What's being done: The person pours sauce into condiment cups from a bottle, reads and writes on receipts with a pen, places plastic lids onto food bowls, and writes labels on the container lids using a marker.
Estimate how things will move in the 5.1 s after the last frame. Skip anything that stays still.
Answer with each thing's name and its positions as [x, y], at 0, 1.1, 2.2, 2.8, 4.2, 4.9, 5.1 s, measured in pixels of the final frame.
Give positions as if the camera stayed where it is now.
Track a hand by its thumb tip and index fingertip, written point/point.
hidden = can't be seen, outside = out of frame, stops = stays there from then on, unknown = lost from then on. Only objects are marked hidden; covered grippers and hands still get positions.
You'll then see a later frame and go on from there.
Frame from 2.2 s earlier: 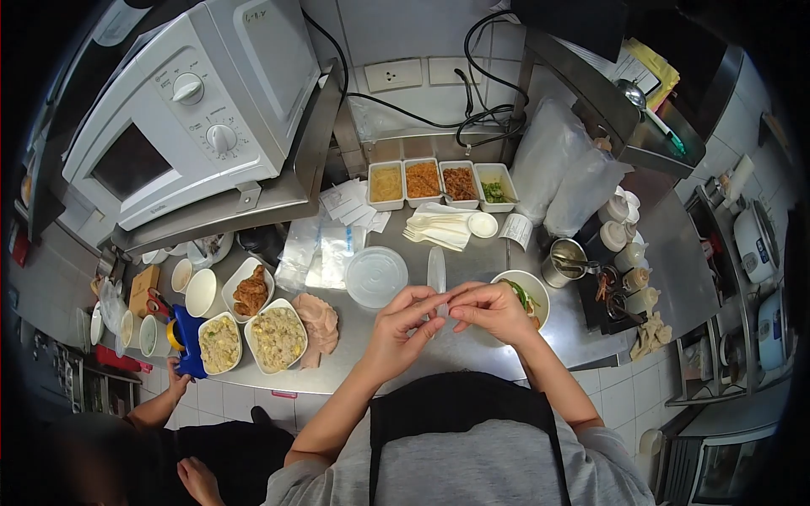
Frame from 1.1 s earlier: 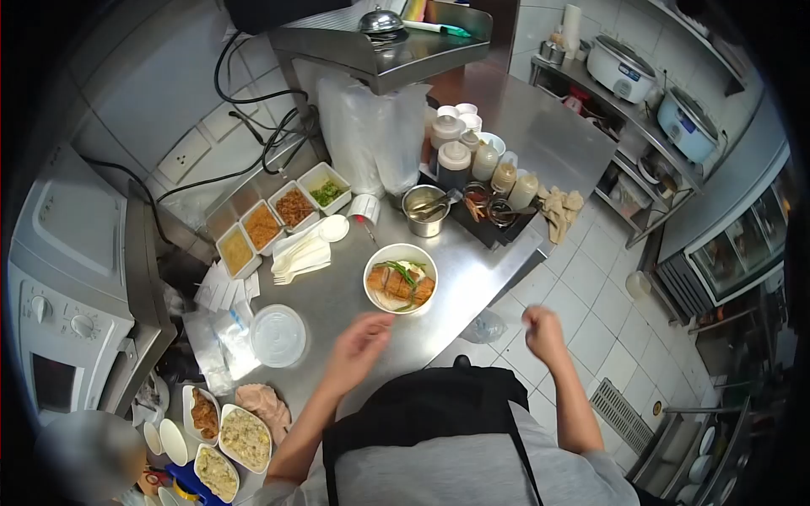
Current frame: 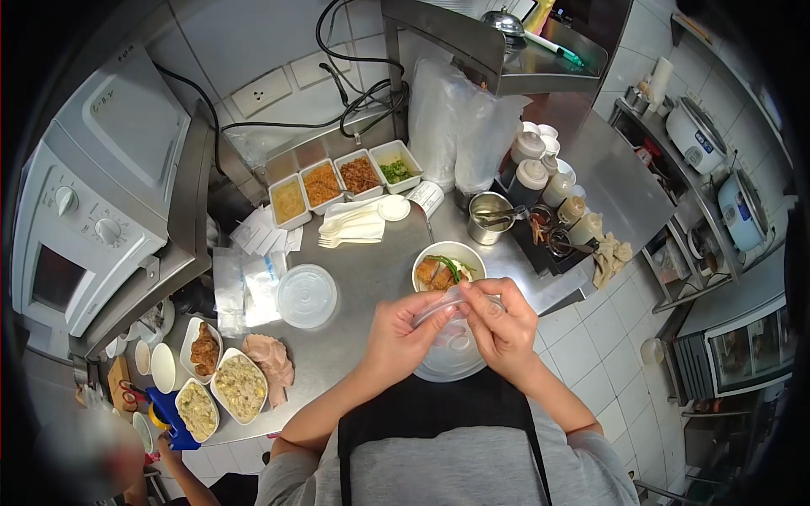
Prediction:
clear plastic lid: [447, 336] [449, 341] [446, 342] [447, 343] [448, 341] [425, 346] [413, 342]
clear plastic lid: [447, 336] [449, 341] [446, 343] [447, 343] [447, 342] [423, 344] [379, 302]
left hand: [451, 312]/[456, 299] [446, 310]/[451, 298] [450, 315]/[454, 290] [451, 315]/[455, 291] [449, 312]/[454, 290] [414, 332]/[418, 334] [331, 289]/[338, 290]
right hand: [465, 309]/[462, 283] [467, 311]/[456, 288] [468, 315]/[461, 295] [464, 315]/[460, 298] [468, 310]/[461, 303] [432, 350]/[429, 344] [451, 344]/[449, 344]

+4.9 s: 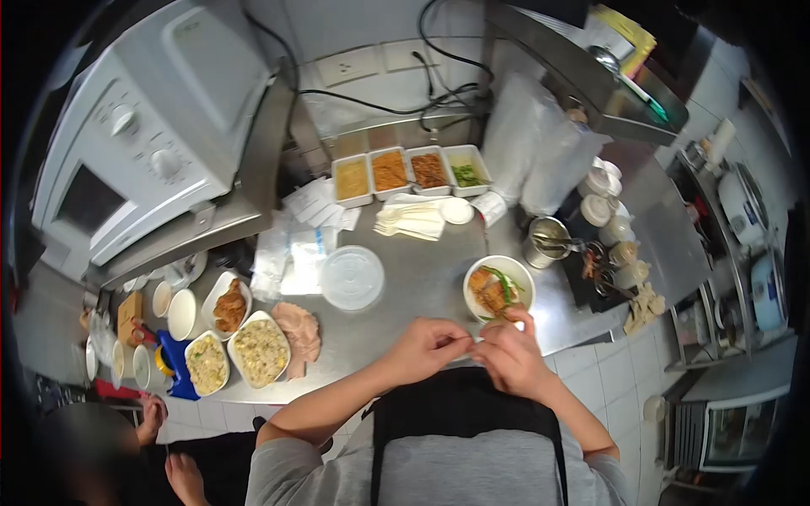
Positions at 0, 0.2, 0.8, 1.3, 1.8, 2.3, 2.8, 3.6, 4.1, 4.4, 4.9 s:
clear plastic lid: [466, 354] [457, 348] [494, 290] [491, 288] [504, 278] [501, 285] stops
clear plastic lid: [463, 352] [426, 300] [356, 250] stops
strip of clear tape: hidden hidden hidden hidden hidden hidden hidden hidden hidden [172, 425] [201, 433]
beige cloth: [644, 307] [644, 307] [644, 307] [644, 307] [644, 307] [650, 301] [654, 292] hidden hidden [650, 290] [650, 290]
left hand: [465, 339]/[467, 342] [388, 277]/[394, 280] [469, 264]/[470, 266] [485, 254]/[483, 256] [524, 284]/[525, 254] [639, 347]/[640, 343] [581, 394]/[582, 382] [312, 493]/[310, 483] [204, 450]/[205, 441] [176, 416]/[186, 410] [173, 400]/[180, 399]
right hand: [480, 360]/[480, 354] [500, 358]/[499, 358] [520, 266]/[530, 262] [516, 261]/[514, 251] [548, 292]/[549, 278] [634, 293]/[637, 282] [671, 280]/[671, 270] [275, 448]/[269, 448] [171, 380]/[181, 382] [162, 418]/[168, 420] [215, 461]/[223, 460]

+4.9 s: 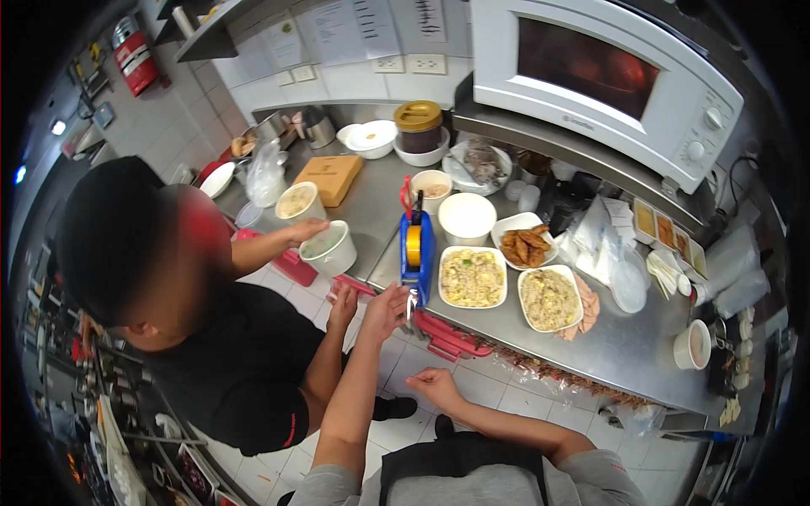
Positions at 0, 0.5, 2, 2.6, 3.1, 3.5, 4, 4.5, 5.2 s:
clear plastic lid: [699, 344] [699, 344] [694, 354] [687, 343] [683, 327] stops
white paper bowl of fried chicken and green garnish: [692, 345] [692, 345] [692, 354] [685, 345] [682, 328] stops
black marker: [419, 202] [419, 202] hidden hidden hidden [423, 199] [498, 173] [706, 310] [756, 303]
strip of clear tape: [410, 342] [407, 352] [696, 353] hidden hidden hidden hidden hidden hidden
left hand: [400, 287]/[406, 291] [407, 286]/[409, 292] [691, 331]/[690, 339] [686, 334]/[679, 337] [631, 303]/[614, 296] [454, 204]/[436, 208] [524, 174]/[516, 177] [709, 318]/[711, 306] [706, 323]/[698, 330]
right hand: [405, 380]/[410, 383] [406, 381]/[412, 384] [697, 378]/[705, 355] [703, 388]/[702, 366] [693, 393]/[685, 383] [684, 347]/[678, 335] [667, 319]/[662, 304] [733, 325]/[731, 309] [747, 302]/[743, 302]

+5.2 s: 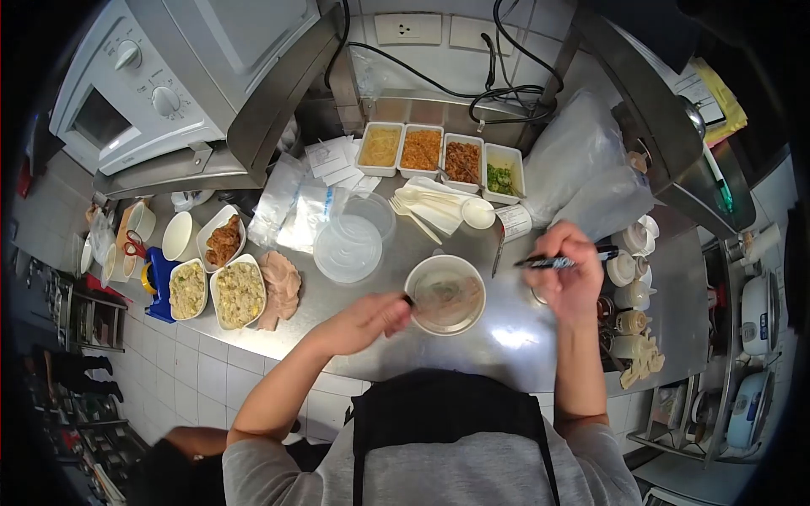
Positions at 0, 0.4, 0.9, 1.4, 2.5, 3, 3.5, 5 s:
black marker: [566, 258] [465, 281] [456, 286] [461, 281] [478, 273] [481, 274] [500, 263] [264, 267]
black marker cap: [408, 301] [394, 302] [395, 301] [395, 303] [396, 304] [395, 305] [382, 310] hidden
left hand: [412, 308]/[406, 316] [420, 308]/[410, 308] [414, 306]/[408, 308] [415, 305]/[407, 308] [415, 307]/[408, 309] [415, 307]/[409, 307] [396, 310]/[395, 315] [126, 227]/[125, 226]
right hand: [543, 252]/[526, 254] [439, 286]/[446, 293] [435, 286]/[452, 296] [440, 282]/[453, 292] [456, 274]/[469, 284] [460, 274]/[473, 284] [488, 254]/[492, 255] [256, 259]/[266, 251]

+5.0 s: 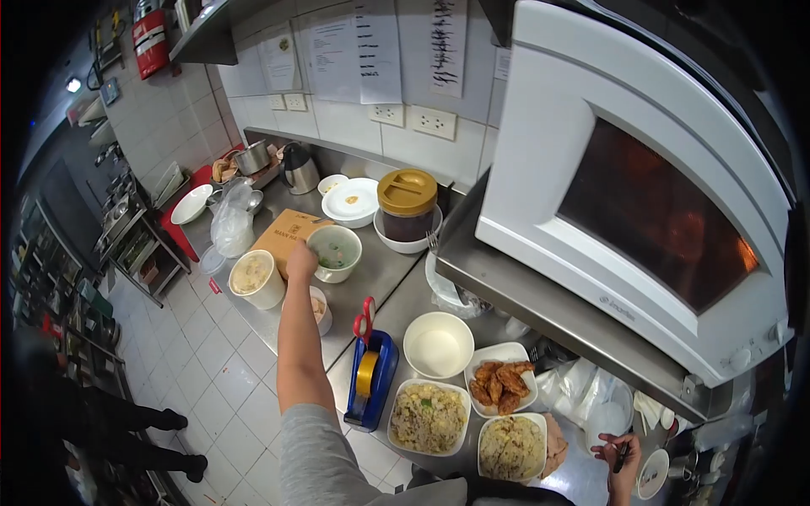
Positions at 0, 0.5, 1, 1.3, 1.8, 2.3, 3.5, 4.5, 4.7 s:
lidded paper bowl of green vegetables: [333, 253] [290, 297] [601, 481] [601, 476] [599, 476] [600, 477] [603, 478] stops
black marker: [620, 457] [655, 477] [665, 485] [637, 480] [623, 480] [629, 477] [630, 478] [636, 469] [639, 470]
left hand: [307, 249]/[303, 245] [234, 306]/[226, 282] [595, 474]/[597, 464] [594, 479]/[587, 468] [590, 485]/[582, 476] stops
right hand: [607, 446]/[615, 441] [653, 465]/[649, 463] [669, 479]/[657, 474] [628, 479]/[626, 473] [612, 478]/[612, 485] [617, 476]/[616, 483] [623, 474]/[623, 480] [627, 468]/[626, 475] [631, 466]/[630, 474]

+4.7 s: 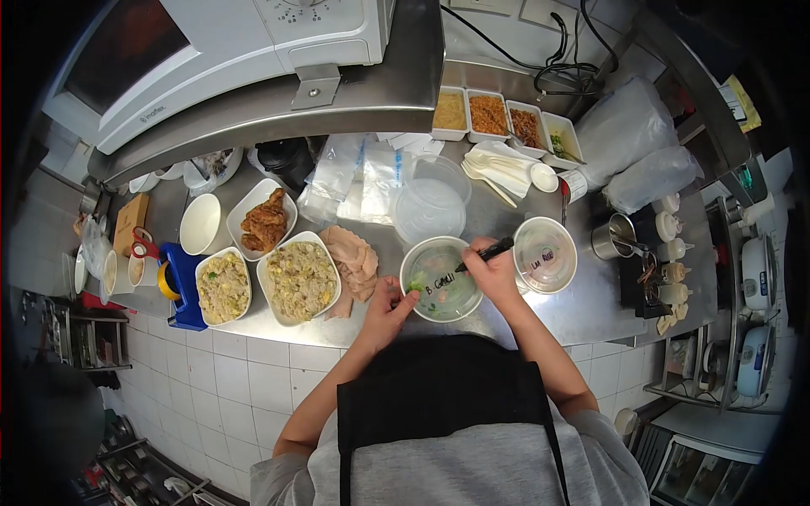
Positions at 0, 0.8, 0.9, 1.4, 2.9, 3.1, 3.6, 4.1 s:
lidded paper bowl of green vegetables: [442, 278] [513, 263] [558, 252] [562, 242] stops
black marker: [487, 253] [629, 282] [634, 277] [633, 277] [578, 312] [571, 316] [505, 335] [451, 305]
black marker cap: hidden hidden hidden hidden [505, 316] [515, 320] [471, 329] [446, 279]
left hand: [416, 293]/[404, 286] [476, 239]/[470, 238] [517, 227]/[510, 228] [376, 216]/[391, 218] [536, 278]/[544, 272] [551, 288]/[555, 277] [447, 281]/[502, 263] [137, 314]/[184, 235]
right hand: [465, 250]/[474, 262] [626, 266]/[629, 253] [637, 271]/[646, 258] [615, 256]/[631, 241] [604, 305]/[579, 304] [594, 308]/[570, 311] [526, 336]/[494, 341] [442, 330]/[440, 306]

